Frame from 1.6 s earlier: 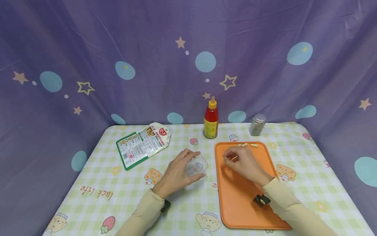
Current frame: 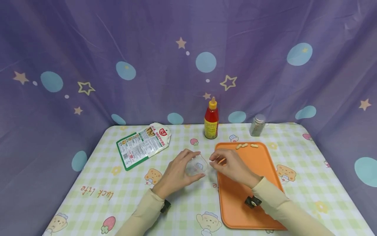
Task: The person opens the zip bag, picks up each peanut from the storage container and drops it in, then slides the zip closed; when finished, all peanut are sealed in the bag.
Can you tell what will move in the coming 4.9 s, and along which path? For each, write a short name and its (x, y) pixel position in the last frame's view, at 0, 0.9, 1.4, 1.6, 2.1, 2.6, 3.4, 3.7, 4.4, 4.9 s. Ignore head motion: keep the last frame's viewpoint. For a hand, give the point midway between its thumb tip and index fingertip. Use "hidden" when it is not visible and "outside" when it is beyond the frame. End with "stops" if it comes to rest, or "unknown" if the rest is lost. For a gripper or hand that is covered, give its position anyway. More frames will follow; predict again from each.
peanut in shell: (254, 146) (254, 146) (253, 145) (253, 145) (253, 146) (243, 148) (212, 161) (205, 163) hidden hidden
right hand: (206, 163) (247, 147) (249, 146) (249, 146) (249, 147) (239, 150) (207, 163) (201, 165) (202, 166) (217, 159)

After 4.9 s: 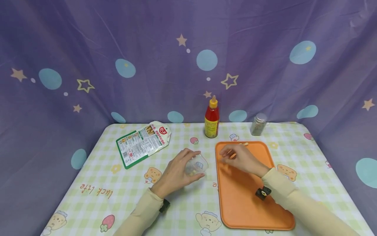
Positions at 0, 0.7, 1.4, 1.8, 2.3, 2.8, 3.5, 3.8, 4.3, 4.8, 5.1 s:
peanut in shell: (245, 144) (245, 144) (243, 147) (240, 149) (226, 156) (209, 161) hidden hidden hidden hidden hidden
right hand: (217, 158) (241, 145) (239, 148) (235, 151) (221, 157) (204, 163) (199, 163) (202, 162) (215, 157) (232, 148) (235, 146)

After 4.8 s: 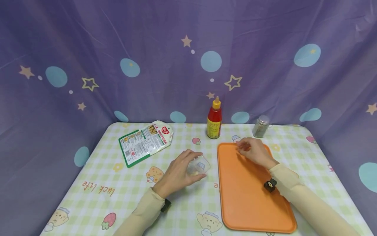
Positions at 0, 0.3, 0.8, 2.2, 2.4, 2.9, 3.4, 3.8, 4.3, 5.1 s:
peanut in shell: (241, 147) (240, 147) (240, 149) (212, 162) (209, 163) hidden hidden hidden hidden hidden
left hand: (200, 164) (200, 164) (200, 164) (200, 164) (200, 164) (200, 164) (200, 164) (201, 164) (201, 164) (197, 156)
right hand: (234, 149) (237, 148) (236, 150) (207, 164) (204, 166) (203, 166) (205, 163) (201, 163) (196, 164) (203, 164)

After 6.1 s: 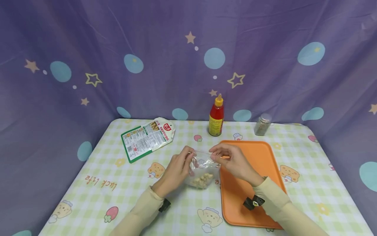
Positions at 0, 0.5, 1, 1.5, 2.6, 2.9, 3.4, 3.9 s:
left hand: (191, 155) (189, 160) (189, 153) (187, 153) (183, 155) stops
right hand: (205, 155) (202, 157) (197, 155) (190, 153) (192, 155) (195, 156) (202, 156) (202, 153)

